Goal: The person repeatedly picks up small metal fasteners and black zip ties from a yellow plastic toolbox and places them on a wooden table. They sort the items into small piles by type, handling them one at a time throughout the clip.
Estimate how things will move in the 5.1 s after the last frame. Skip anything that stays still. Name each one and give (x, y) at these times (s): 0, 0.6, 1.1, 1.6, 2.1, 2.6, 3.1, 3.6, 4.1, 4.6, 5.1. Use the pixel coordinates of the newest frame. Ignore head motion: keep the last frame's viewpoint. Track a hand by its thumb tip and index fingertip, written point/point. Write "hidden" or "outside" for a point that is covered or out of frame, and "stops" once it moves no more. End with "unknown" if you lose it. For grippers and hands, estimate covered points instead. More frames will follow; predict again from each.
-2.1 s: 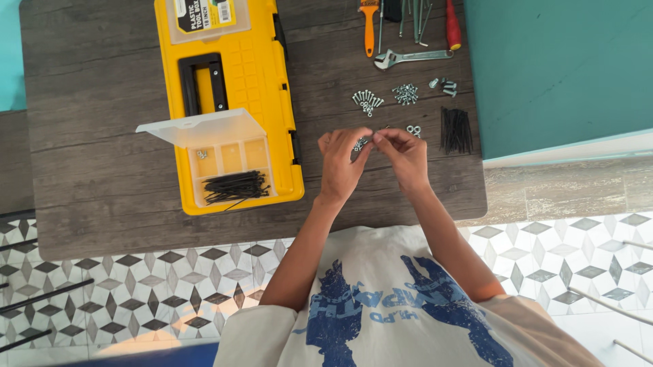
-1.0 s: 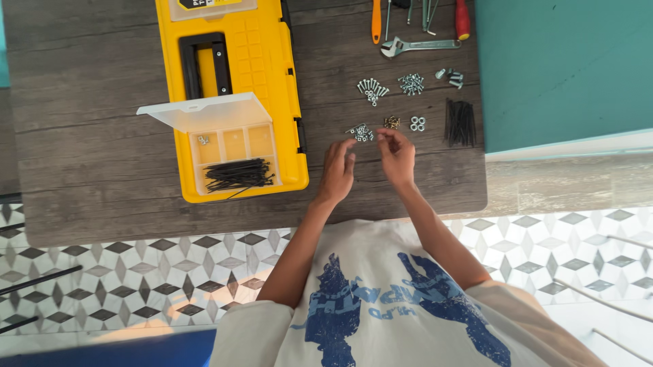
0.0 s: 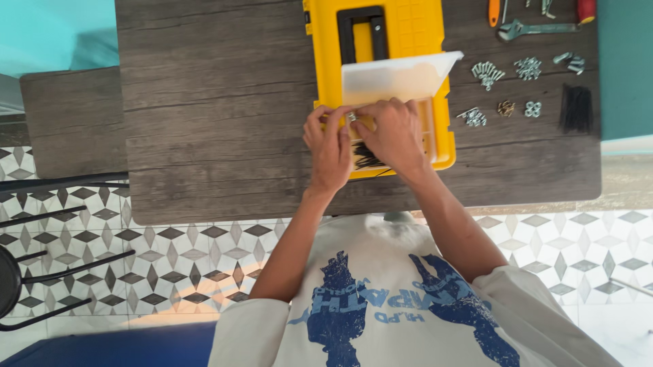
small silver nut: hidden hidden hidden hidden hidden hidden (427, 125) (560, 108) (495, 112) hidden hidden
left hand: (345, 130)/(348, 110) (346, 129)/(350, 108) (348, 131)/(352, 110) (349, 131)/(354, 111) (349, 133)/(354, 113) (350, 134)/(353, 115) (423, 133)/(427, 122) (567, 108)/(571, 101) (487, 118)/(488, 103) (481, 130)/(481, 115) (446, 131)/(451, 119)
right hand: (355, 124)/(356, 111) (353, 116)/(355, 112) (357, 123)/(359, 121) (356, 123)/(356, 119) (360, 127)/(358, 122) (363, 128)/(366, 125) (431, 129)/(426, 125) (559, 112)/(548, 107) (499, 111)/(494, 111) (500, 109)/(497, 108) (450, 114)/(450, 106)

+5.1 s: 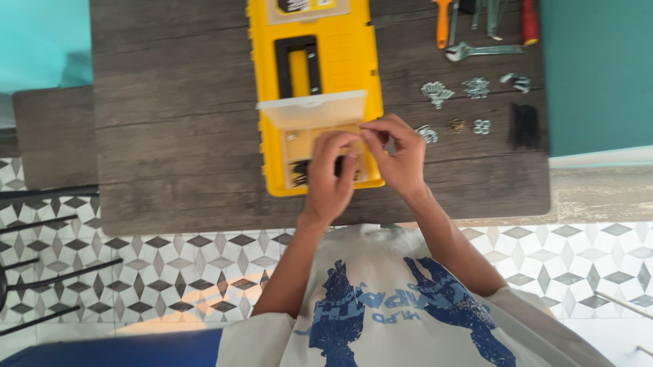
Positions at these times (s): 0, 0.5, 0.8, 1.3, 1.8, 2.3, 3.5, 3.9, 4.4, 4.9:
small silver nut: (291, 137) (295, 139) (297, 140) (302, 142) (366, 138) (482, 122) hidden hidden hidden hidden
left hand: (352, 152)/(354, 140) (282, 157)/(280, 143) (288, 153)/(287, 146) (287, 151)/(287, 147) (353, 154)/(352, 148) (496, 120)/(498, 110) (448, 127)/(449, 121) (432, 134)/(435, 123) (414, 138)/(414, 129) (416, 134)/(418, 129)
right hand: (364, 134)/(362, 126) (291, 155)/(282, 141) (298, 154)/(295, 140) (295, 155)/(288, 143) (362, 150)/(365, 144) (504, 128)/(503, 121) (460, 126)/(458, 123) (438, 129)/(441, 127) (436, 142)/(444, 119) (435, 138)/(440, 118)

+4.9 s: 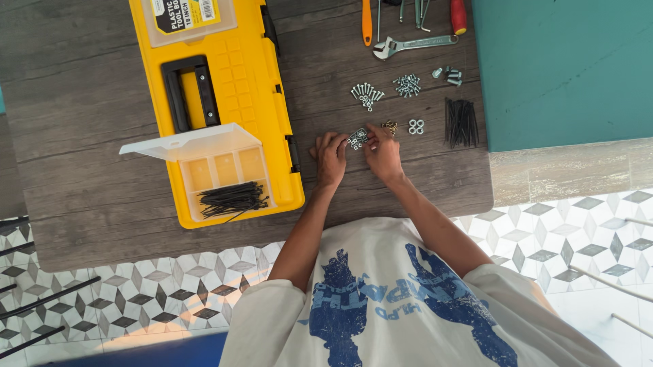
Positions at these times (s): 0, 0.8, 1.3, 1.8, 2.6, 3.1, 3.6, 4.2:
black zip tie: hidden hidden hidden hidden (222, 238) (224, 242) (347, 217) (350, 190)
left hand: (346, 143)/(347, 136) (352, 152)/(350, 134) (350, 152)/(343, 131) (346, 186)/(344, 171) (218, 246)/(211, 240) (217, 245)/(212, 242) (344, 235)/(342, 228) (346, 230)/(339, 210)
right hand: (366, 145)/(367, 123) (358, 152)/(367, 124) (361, 153)/(371, 128) (357, 184)/(361, 171) (229, 242)/(221, 236) (235, 248)/(219, 229) (347, 231)/(345, 223) (351, 198)/(355, 190)

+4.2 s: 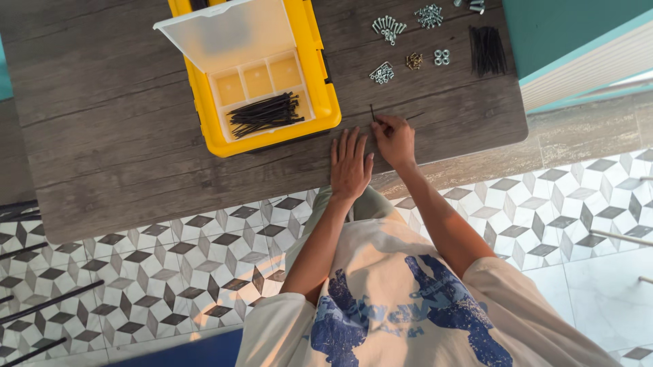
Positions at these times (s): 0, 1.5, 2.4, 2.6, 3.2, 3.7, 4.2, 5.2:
black zip tie: (373, 116) (384, 123) (380, 132) stops
black zip tie: hidden hidden hidden hidden hidden hidden (271, 106) (405, 106)
left hand: (372, 156)/(364, 135) (377, 159)/(386, 139) (365, 165)/(364, 148) (331, 156)/(331, 146) (276, 128)/(271, 120) (273, 118)/(269, 111) (284, 115)/(278, 107) (394, 142)/(403, 138)
right hand: (376, 124)/(379, 116) (388, 126)/(389, 114) (394, 131)/(390, 121) (360, 122)/(356, 114) (299, 122)/(295, 114) (301, 105)/(296, 99) (315, 103)/(312, 87) (406, 126)/(402, 122)

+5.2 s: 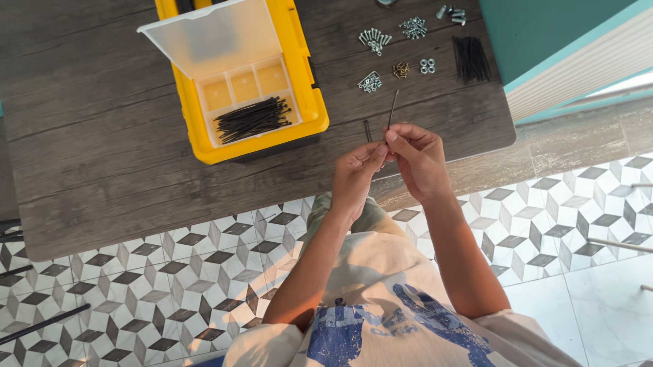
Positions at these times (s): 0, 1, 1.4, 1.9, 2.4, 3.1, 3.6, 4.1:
black zip tie: (392, 114) (379, 130) (377, 133) (375, 135) hidden hidden (373, 142) (373, 142)
black zip tie: hidden hidden hidden hidden hidden (264, 111) (288, 113) (342, 114)
left hand: (383, 150)/(393, 146) (364, 161)/(355, 137) (366, 160)/(355, 137) (367, 160)/(356, 137) (337, 165)/(336, 154) (268, 137)/(260, 121) (271, 139)/(266, 123) (321, 147)/(323, 137)
right hand: (394, 135)/(390, 130) (383, 138)/(383, 131) (380, 144)/(380, 135) (382, 143)/(379, 134) (363, 128)/(359, 120) (289, 115)/(287, 107) (303, 114)/(300, 106) (358, 112)/(356, 105)

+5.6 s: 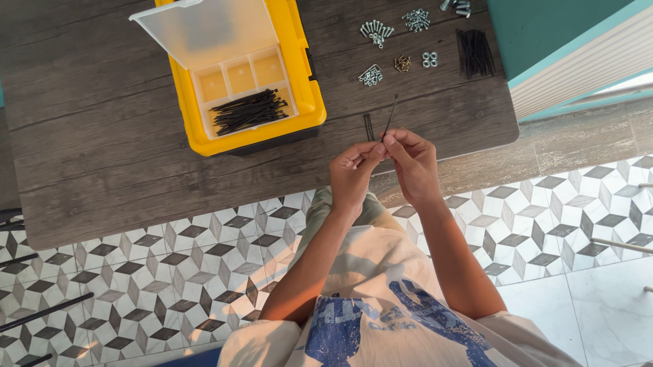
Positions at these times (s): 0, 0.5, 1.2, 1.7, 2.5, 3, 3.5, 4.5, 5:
black zip tie: (390, 117) (396, 126) (379, 132) hidden hidden (373, 129) stops
black zip tie: hidden hidden hidden hidden (277, 110) (325, 109) (332, 116) (394, 118) (390, 118)
left hand: (382, 149)/(384, 146) (362, 156)/(356, 138) (369, 157)/(358, 134) (349, 162)/(346, 147) (265, 136)/(255, 112) (268, 135)/(244, 110) (308, 142)/(292, 119) (392, 140)/(391, 134) (391, 140)/(393, 134)
right hand: (390, 139)/(384, 138) (400, 141)/(395, 139) (385, 142)/(383, 131) (364, 128)/(361, 119) (295, 106)/(294, 101) (358, 102)/(358, 100) (369, 108)/(369, 107) (405, 145)/(397, 148) (400, 149)/(391, 154)

